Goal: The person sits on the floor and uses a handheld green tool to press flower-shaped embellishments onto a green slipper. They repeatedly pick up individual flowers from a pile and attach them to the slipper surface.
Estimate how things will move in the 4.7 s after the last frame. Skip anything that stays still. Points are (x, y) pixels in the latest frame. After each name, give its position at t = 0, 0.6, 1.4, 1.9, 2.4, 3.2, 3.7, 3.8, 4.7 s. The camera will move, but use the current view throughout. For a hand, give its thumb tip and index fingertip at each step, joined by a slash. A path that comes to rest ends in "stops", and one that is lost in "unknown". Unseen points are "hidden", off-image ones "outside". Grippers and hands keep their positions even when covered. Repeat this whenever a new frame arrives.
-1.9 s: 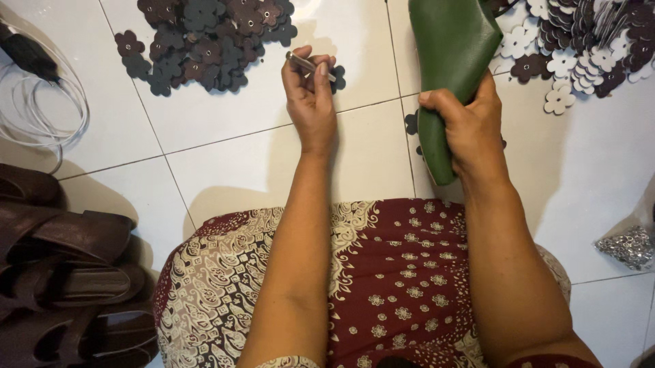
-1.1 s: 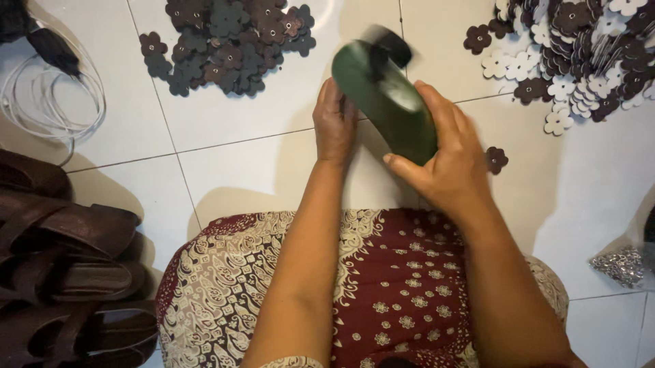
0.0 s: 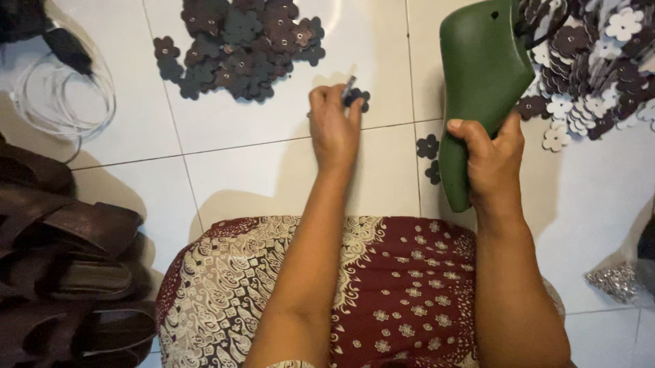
green shoe last: (481, 92) (451, 97) (447, 102) (444, 103) (469, 117) (438, 104) (479, 87) (458, 89) (439, 97)
metal punch rod: (348, 86) (322, 84) (338, 84) (353, 83) (364, 92) (345, 85) (352, 80) (350, 80) hidden
dark grey flower cutout: (357, 100) (364, 97) (364, 97) (364, 97) (364, 97) (364, 97) (358, 89) (358, 92) (501, 175)
left hand: (361, 103)/(347, 92) (333, 89)/(332, 76) (348, 85)/(343, 67) (362, 86)/(361, 71) (371, 96)/(371, 83) (355, 86)/(355, 76) (365, 94)/(350, 81) (362, 93)/(347, 81) (448, 143)/(439, 129)
right hand: (458, 121)/(474, 103) (434, 132)/(453, 98) (428, 132)/(452, 100) (425, 136)/(453, 97) (423, 174)/(453, 118) (422, 141)/(446, 104) (461, 111)/(468, 96) (442, 118)/(457, 97) (429, 126)/(437, 99)

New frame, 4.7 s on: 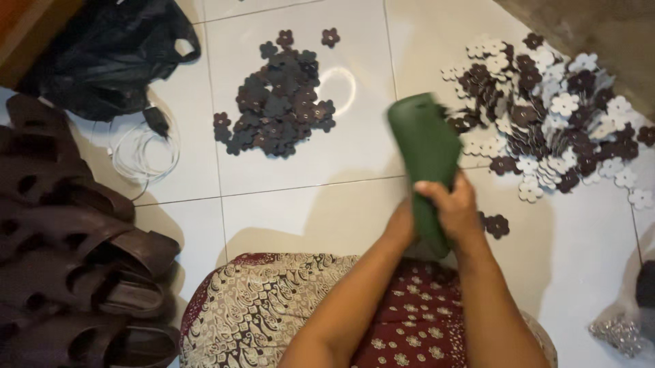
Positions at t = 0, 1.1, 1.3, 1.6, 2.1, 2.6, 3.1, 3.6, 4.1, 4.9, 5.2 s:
green shoe last: (430, 162) (434, 160) (430, 161) (433, 159) (430, 161) (427, 163) (423, 164) (439, 160) (458, 154) (403, 176) (418, 164)
metal punch rod: hidden (365, 158) (374, 172) (342, 152) (341, 150) (343, 150) (354, 148) (366, 147) (353, 145) (369, 151) (375, 153)
dark grey flower cutout: hidden hidden (379, 168) (372, 156) stops
left hand: (445, 201)/(438, 190) (364, 163)/(365, 152) (376, 177)/(373, 167) (352, 157)/(348, 141) (353, 148)/(342, 139) (353, 147)/(344, 139) (365, 148)/(361, 140) (374, 151)/(371, 141) (366, 147)/(361, 140) (375, 160)/(372, 147) (379, 157)/(376, 147)
right hand: (422, 183)/(429, 163) (427, 179)/(433, 164) (423, 181)/(429, 167) (426, 179)/(431, 163) (423, 181)/(429, 164) (420, 183)/(428, 165) (414, 187)/(426, 164) (421, 207)/(451, 166) (442, 190)/(455, 168) (400, 210)/(430, 162) (408, 207)/(451, 153)

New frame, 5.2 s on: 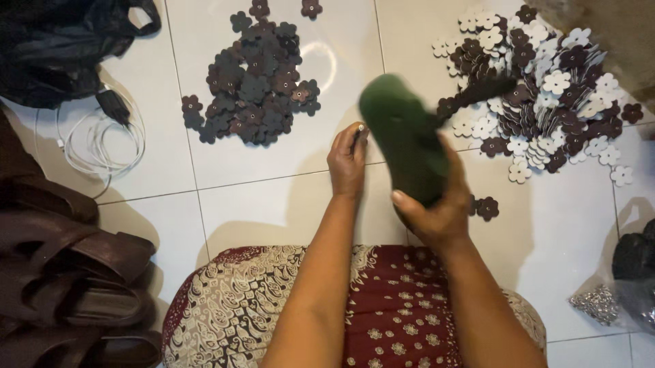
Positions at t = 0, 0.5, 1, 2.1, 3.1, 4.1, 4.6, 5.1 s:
green shoe last: (407, 146) (456, 131) (453, 129) (460, 126) (420, 144) (412, 148) stops
metal punch rod: (359, 135) (312, 129) (357, 134) (271, 108) (274, 129) (324, 143) (326, 139) (331, 140)
brown flower cutout with rivet: hidden hidden hidden hidden (281, 127) (342, 144) stops
left hand: (363, 139)/(360, 129) (323, 129)/(317, 119) (365, 146)/(357, 137) (294, 122)/(272, 115) (283, 134)/(270, 118) (331, 141)/(328, 142) (342, 146)/(324, 137) (345, 145)/(337, 136)
right hand: (397, 192)/(441, 134) (449, 154)/(451, 139) (447, 150)/(446, 134) (456, 149)/(454, 139) (418, 156)/(420, 142) (411, 162)/(413, 149) stops

